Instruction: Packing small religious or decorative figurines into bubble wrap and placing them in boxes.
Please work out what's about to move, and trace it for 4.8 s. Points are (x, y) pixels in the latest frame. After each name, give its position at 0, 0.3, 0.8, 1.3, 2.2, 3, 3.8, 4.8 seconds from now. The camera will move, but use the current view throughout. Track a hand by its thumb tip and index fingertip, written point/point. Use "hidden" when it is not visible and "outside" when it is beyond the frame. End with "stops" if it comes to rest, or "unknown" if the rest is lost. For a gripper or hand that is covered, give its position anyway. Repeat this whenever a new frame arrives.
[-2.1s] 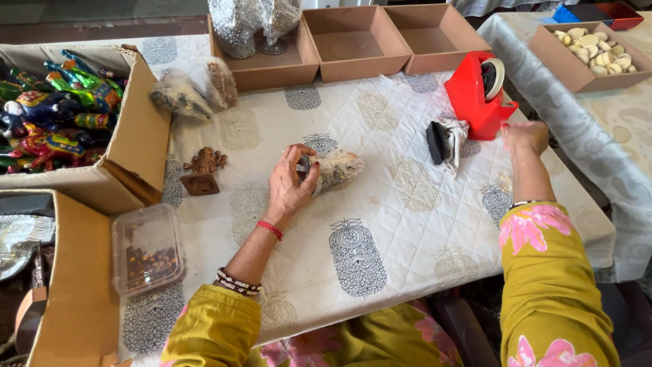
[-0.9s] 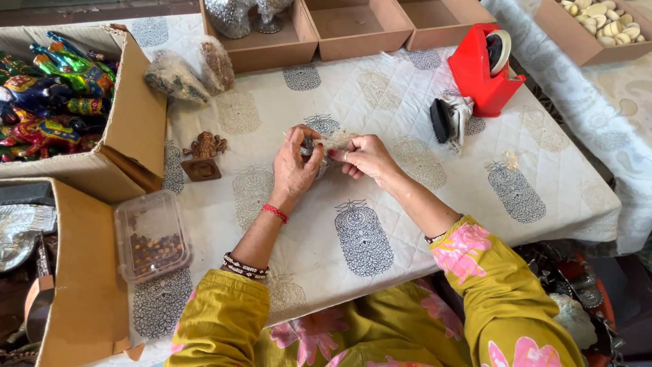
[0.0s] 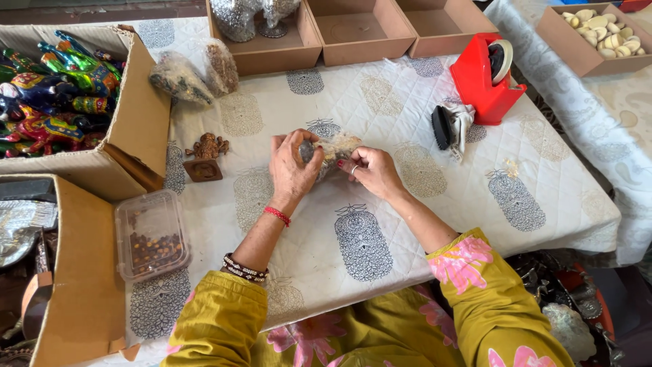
bubble-wrapped metallic figurine: (330, 156) (330, 144) (331, 140) (330, 143) (338, 153) (339, 155) (341, 150) (340, 156)
left hand: (319, 152)/(314, 143) (323, 140)/(309, 144) (337, 152)/(325, 147) (342, 159)/(326, 140) (357, 169)/(350, 142) (351, 173)/(352, 142) (353, 171)/(353, 141) (327, 155)/(324, 135)
right hand: (341, 166)/(348, 169) (328, 181)/(333, 160) (354, 157)/(353, 136) (352, 160)/(341, 148) (365, 153)/(366, 138) (372, 155)/(373, 153) (375, 137)/(373, 128) (358, 158)/(357, 150)

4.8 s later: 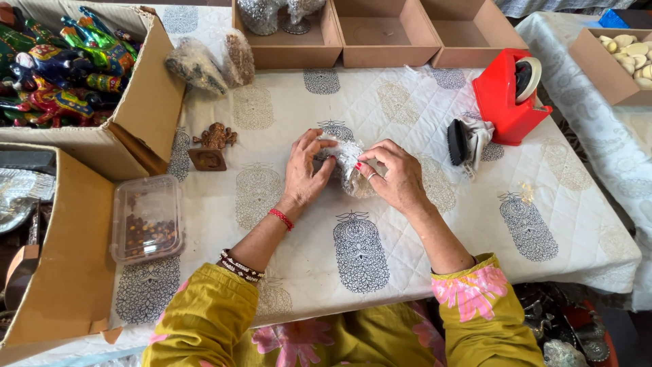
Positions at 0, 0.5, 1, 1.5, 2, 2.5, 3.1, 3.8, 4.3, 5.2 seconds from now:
bubble-wrapped metallic figurine: (343, 162) (343, 161) (351, 163) (353, 165) (356, 168) (362, 169) stops
left hand: (331, 160)/(330, 139) (339, 167)/(339, 156) (345, 171)/(330, 127) (346, 174)/(352, 146) (345, 174)/(347, 165) (343, 174)/(353, 155) stops
right hand: (361, 167)/(362, 159) (363, 167)/(364, 154) (378, 162)/(375, 128) (371, 164)/(368, 155) (372, 159)/(372, 156) (469, 125)/(469, 120) (528, 107)/(533, 107) (540, 101)/(539, 106) (531, 125)/(531, 124) (514, 146)/(520, 148)

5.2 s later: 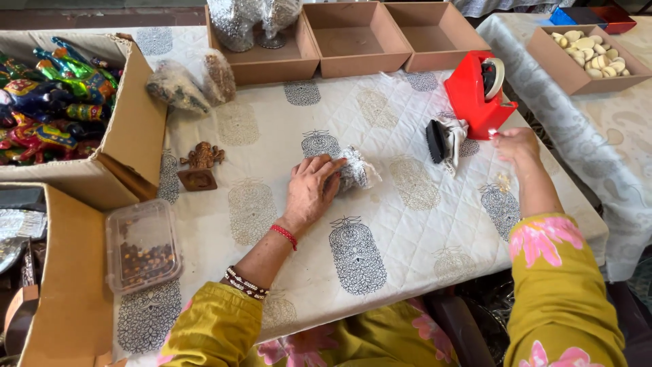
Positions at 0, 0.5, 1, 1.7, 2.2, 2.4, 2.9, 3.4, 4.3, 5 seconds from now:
bubble-wrapped metallic figurine: (352, 170) (352, 171) (353, 172) (352, 174) (356, 170) (353, 167) (325, 147) (347, 158) (343, 160) (339, 167)
left hand: (337, 179)/(344, 161) (336, 178)/(344, 161) (337, 178)/(343, 162) (333, 168)/(328, 144) (353, 198)/(344, 152) (349, 192)/(333, 145) (327, 166)/(315, 141) (345, 176)/(331, 138) (335, 176)/(334, 162) (333, 170)/(323, 152)
right hand: (491, 137)/(497, 138) (354, 153)/(359, 154) (355, 163)/(370, 157) (375, 128)/(375, 134) (369, 139)/(369, 146) (365, 142)/(367, 147) (380, 130)/(360, 134) (365, 150)/(369, 138) (351, 168)/(352, 163) (343, 171)/(350, 158)

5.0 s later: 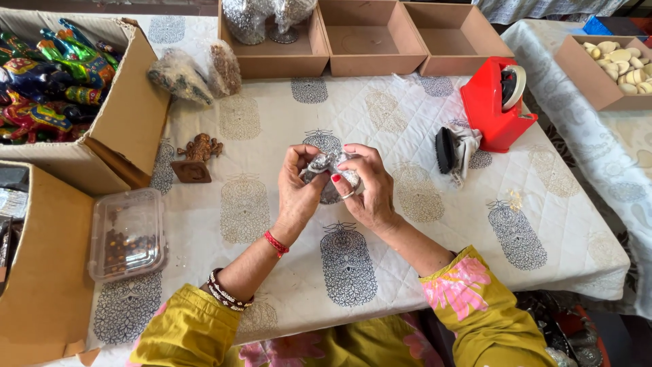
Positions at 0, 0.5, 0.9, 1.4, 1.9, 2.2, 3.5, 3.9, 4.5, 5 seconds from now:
bubble-wrapped metallic figurine: (332, 172) (323, 167) (327, 172) (337, 161) (340, 162) (338, 161) (338, 164) (337, 158) (316, 149) (323, 141)
left hand: (327, 175)/(318, 155) (316, 166)/(308, 152) (321, 172)/(313, 156) (338, 183)/(329, 150) (345, 190)/(332, 163) (344, 188)/(331, 162) (343, 187)/(318, 140) (342, 185)/(328, 160) (282, 139)/(296, 138) (291, 145)/(282, 132)
right hand: (335, 177)/(344, 164) (368, 192)/(377, 152) (319, 204)/(331, 165) (339, 184)/(341, 154) (356, 178)/(348, 160) (351, 178)/(346, 165) (359, 177)/(356, 146) (347, 176)/(347, 150) (357, 166)/(355, 132) (352, 150)/(342, 146)

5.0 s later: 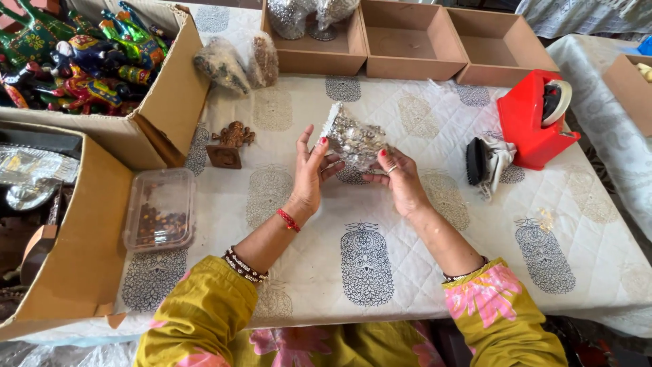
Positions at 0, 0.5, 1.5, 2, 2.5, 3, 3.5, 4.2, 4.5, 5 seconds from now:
bubble-wrapped metallic figurine: (352, 140) (390, 155) (390, 150) (390, 150) (385, 152) (375, 149) (374, 149) (373, 141) (364, 131) (278, 74)
left hand: (321, 140)/(312, 128) (360, 168)/(339, 136) (360, 181)/(347, 144) (356, 173)/(342, 141) (358, 186)/(348, 147) (362, 189)/(360, 171) (361, 188)/(342, 144) (382, 171)/(352, 120) (369, 155)/(345, 114) (291, 97)/(256, 68)
right hand: (381, 151)/(370, 147) (399, 145)/(407, 132) (411, 146)/(431, 116) (438, 123)/(475, 109) (378, 171)/(402, 128) (373, 170)/(388, 149) (414, 141)/(396, 146) (401, 140)/(401, 156) (399, 142)/(387, 149) (397, 144)/(389, 148)

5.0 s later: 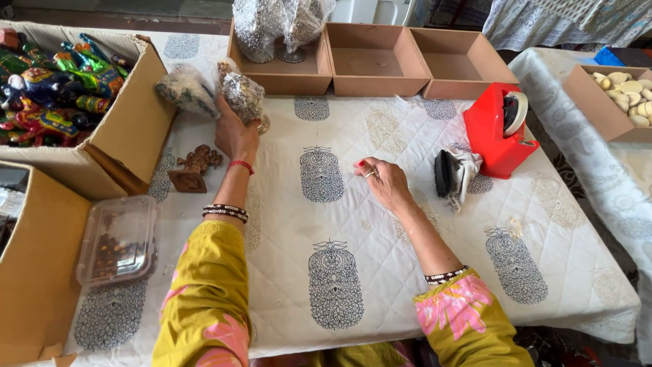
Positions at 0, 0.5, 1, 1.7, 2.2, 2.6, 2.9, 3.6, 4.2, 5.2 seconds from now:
small copper figurine with square base: (194, 168) (194, 168) (194, 168) (194, 168) (194, 168) (194, 168) (194, 168) (194, 168) (261, 173) (303, 198)
black brush: (443, 173) (443, 173) (443, 173) (443, 173) (443, 173) (443, 173) (443, 173) (423, 149) (375, 164) (325, 199)
left hand: (258, 121)/(220, 94) (250, 113)/(212, 85) (255, 121)/(206, 92) (316, 203)/(299, 172) (346, 337)/(353, 289) (302, 211)/(292, 178) (306, 217)/(300, 188) (245, 179)/(221, 145) (261, 185)/(231, 147) (314, 217)/(298, 174)
right hand: (361, 160)/(357, 164) (354, 167)/(357, 169) (353, 171)/(353, 166) (357, 173)/(356, 168) (359, 172)/(359, 167) (361, 172)/(359, 166) (362, 172)/(361, 165) (424, 156)/(431, 140) (377, 172)/(375, 152) (351, 196)/(323, 183)

